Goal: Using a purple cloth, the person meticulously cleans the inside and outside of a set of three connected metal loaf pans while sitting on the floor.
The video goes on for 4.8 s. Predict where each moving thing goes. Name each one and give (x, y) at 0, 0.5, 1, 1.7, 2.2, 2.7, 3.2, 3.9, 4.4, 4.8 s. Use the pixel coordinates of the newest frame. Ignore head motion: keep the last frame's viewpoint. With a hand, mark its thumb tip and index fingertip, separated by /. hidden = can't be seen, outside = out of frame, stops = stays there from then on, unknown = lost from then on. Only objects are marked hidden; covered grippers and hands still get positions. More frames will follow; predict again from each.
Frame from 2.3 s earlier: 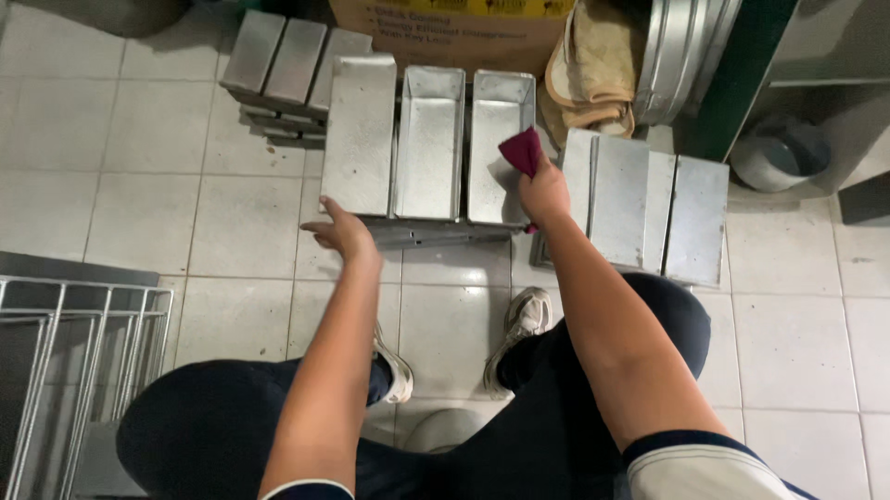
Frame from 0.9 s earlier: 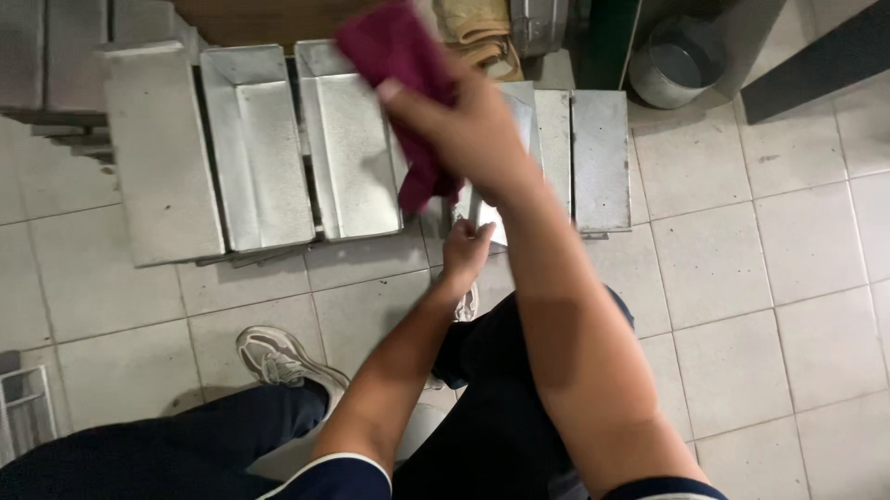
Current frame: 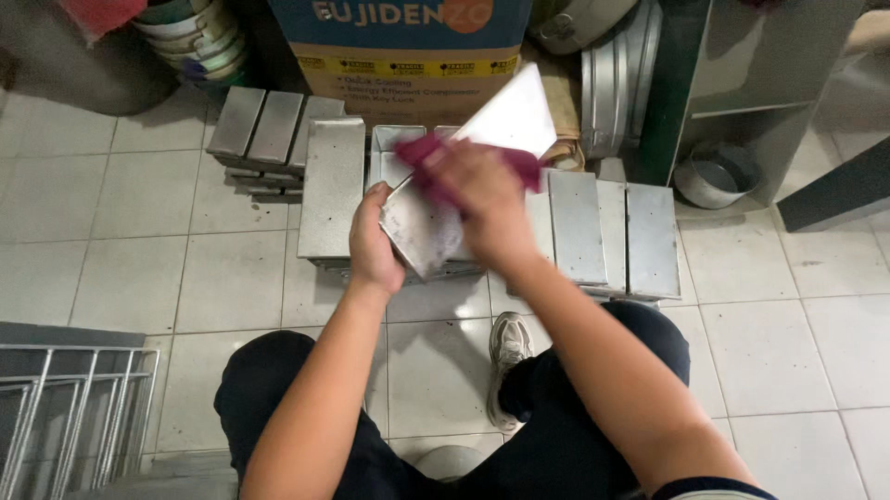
purple cloth: (452, 164) (425, 145) (427, 104) (365, 179) (372, 191) (368, 195) (471, 106) (539, 77) (343, 245) (385, 204)
flat metal loaf pan lid: (469, 172) (390, 151) (374, 140) (391, 122) (381, 133) (361, 109) (393, 131) (415, 125) (340, 106) (357, 138)
left hand: (383, 198)/(391, 203) (298, 191)/(346, 205) (299, 180)/(350, 201) (292, 168)/(345, 188) (294, 183)/(333, 167) (262, 181)/(311, 147) (292, 176)/(354, 147) (330, 164)/(260, 154) (307, 169)/(345, 163) (342, 192)/(368, 182)
right hand: (470, 201)/(446, 173) (435, 191)/(422, 147) (428, 146)/(421, 111) (399, 215)/(365, 181) (369, 245)/(341, 212) (371, 244)/(353, 224) (462, 153)/(456, 120) (522, 103)/(531, 81) (364, 257)/(345, 243) (414, 196)/(400, 183)

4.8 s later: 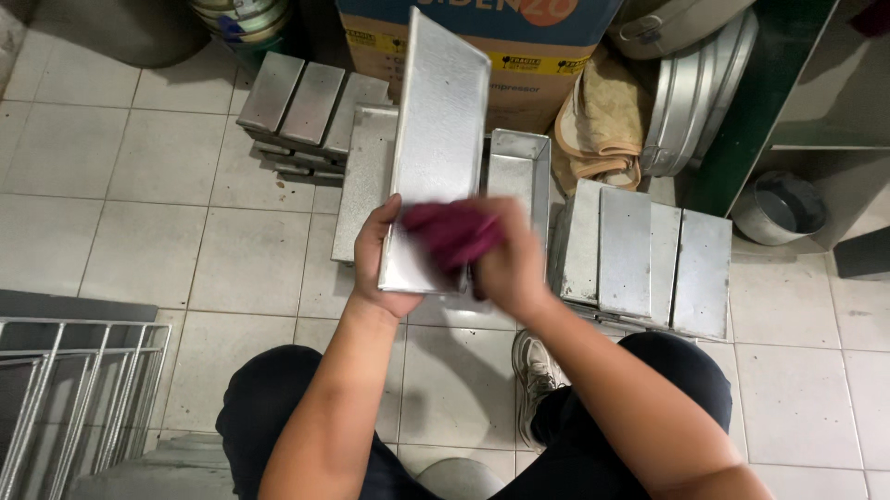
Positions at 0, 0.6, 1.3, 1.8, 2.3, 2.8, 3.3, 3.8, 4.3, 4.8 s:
purple cloth: (452, 232) (446, 193) (528, 130) (453, 186) (567, 135) (437, 198) (424, 249) (456, 173) (547, 138) (576, 109)
flat metal loaf pan lid: (437, 160) (457, 186) (475, 226) (450, 164) (466, 168) (425, 154) (368, 133) (434, 156) (509, 203) (515, 219)
left hand: (402, 210)/(432, 201) (417, 212)/(462, 202) (436, 219)/(495, 240) (417, 219)/(457, 200) (444, 232)/(465, 207) (407, 212)/(433, 185) (354, 199)/(400, 173) (453, 235)/(440, 179) (510, 292)/(506, 232) (495, 257)/(495, 236)
right hand: (486, 226)/(472, 210) (473, 249)/(439, 209) (531, 193)/(520, 146) (486, 231)/(465, 187) (597, 140)/(596, 113) (478, 229)/(450, 201) (428, 292)/(402, 249) (476, 222)/(479, 179) (546, 174)/(542, 157) (600, 138)/(602, 93)

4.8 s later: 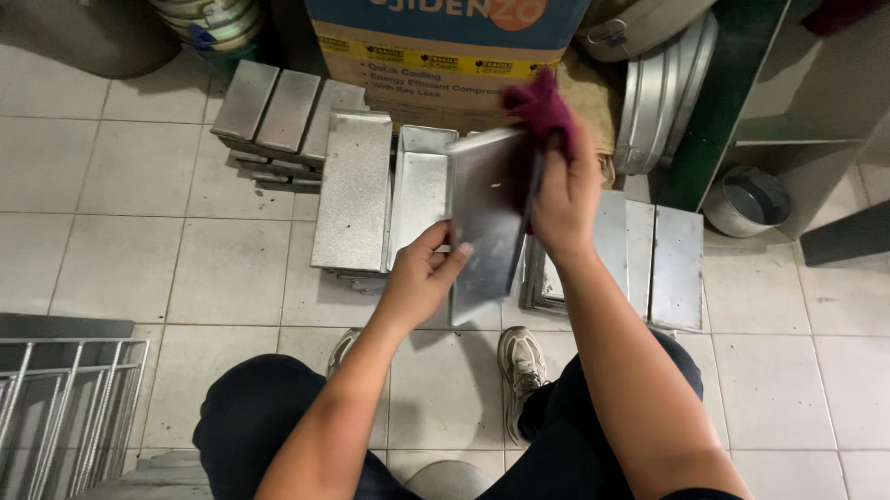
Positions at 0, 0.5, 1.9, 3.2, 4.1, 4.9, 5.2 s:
purple cloth: (542, 111) (567, 145) (514, 160) (391, 288) (416, 205) (448, 172) (443, 172)
flat metal loaf pan lid: (489, 219) (431, 197) (449, 216) (250, 186) (408, 252) (419, 268) (426, 273)
left hand: (472, 257)/(472, 237) (399, 218)/(407, 215) (419, 236)/(428, 214) (243, 178)/(209, 169) (388, 242)/(423, 246) (421, 242)/(449, 263) (423, 236)/(449, 264)
right hand: (567, 138)/(567, 95) (589, 140)/(589, 138) (536, 174)/(520, 150) (410, 297)/(380, 280) (432, 241)/(420, 212) (456, 210)/(456, 185) (458, 212)/(449, 178)

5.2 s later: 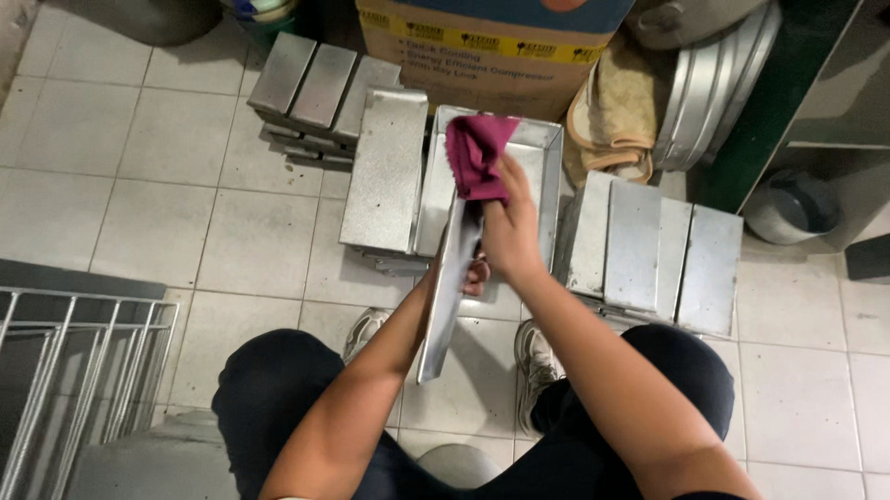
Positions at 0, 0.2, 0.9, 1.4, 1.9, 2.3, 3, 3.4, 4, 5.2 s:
purple cloth: (478, 154) (471, 178) (383, 288) (429, 235) (450, 184) (485, 175) (510, 144) (494, 155) (493, 158) (401, 257)
flat metal loaf pan lid: (451, 257) (438, 229) (359, 186) (418, 220) (445, 199) (471, 220) (482, 242) (481, 249) (475, 231) (384, 152)
left hand: (450, 219)/(475, 249) (433, 195)/(459, 235) (383, 211)/(433, 180) (425, 202)/(434, 190) (407, 180)/(467, 176) (454, 211)/(495, 204) (487, 224)/(507, 212) (496, 242)/(503, 240) (460, 225)/(490, 236) (360, 175)/(448, 175)
right hand: (491, 196)/(483, 160) (465, 221)/(457, 205) (427, 330)/(376, 287) (444, 268)/(426, 217) (462, 229)/(448, 187) (469, 228)/(461, 196) (506, 186)/(500, 165) (501, 198)/(496, 154) (486, 215)/(477, 168) (435, 293)/(414, 249)

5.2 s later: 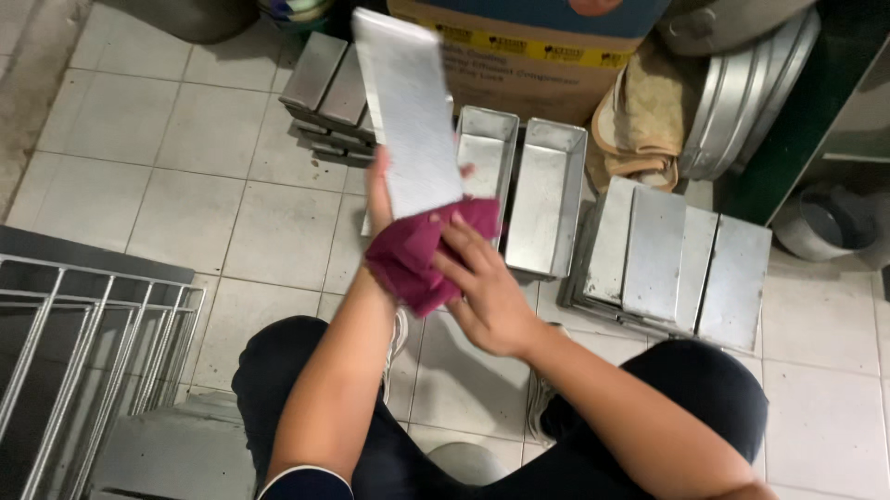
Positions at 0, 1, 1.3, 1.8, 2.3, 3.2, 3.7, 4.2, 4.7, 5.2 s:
purple cloth: (424, 251) (499, 155) (507, 164) (491, 172) (622, 137) (563, 237) stops
flat metal loaf pan lid: (413, 150) (500, 219) (493, 219) (489, 246) (465, 247) (448, 329) stops
left hand: (389, 171)/(474, 174) (479, 208)/(517, 200) (504, 242)/(522, 235) (483, 248)/(505, 251) (451, 254)/(431, 226) (438, 335)/(422, 290) (441, 345)/(423, 299) (430, 343)/(416, 299) (438, 343)/(422, 299) (443, 338)/(424, 297)
right hand: (455, 288)/(438, 244) (507, 214)/(504, 169) (512, 218)/(506, 171) (512, 215)/(501, 171) (647, 155)/(638, 150) (555, 246)/(567, 235) (557, 249)/(569, 237) stops

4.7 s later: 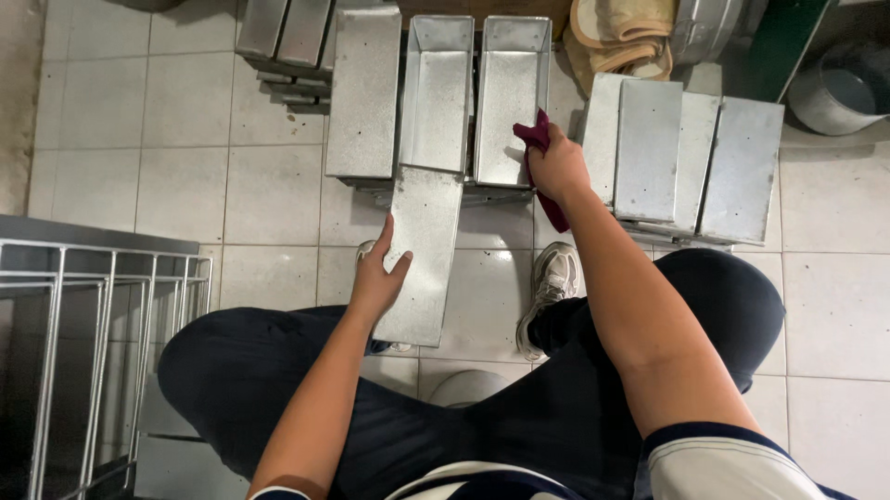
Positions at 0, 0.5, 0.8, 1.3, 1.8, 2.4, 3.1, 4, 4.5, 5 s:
flat metal loaf pan lid: (417, 257) (419, 252) (420, 257) (431, 250) (434, 253) (426, 252) (426, 256) (426, 254) (428, 258) (429, 238)
left hand: (411, 262)/(391, 222) (415, 256)/(392, 219) (447, 265)/(394, 218) (472, 270)/(416, 217) (472, 274)/(417, 217) (466, 266)/(416, 210) (466, 262)/(420, 207) (464, 260)/(419, 204) (474, 255)/(417, 206) (474, 237)/(421, 181)

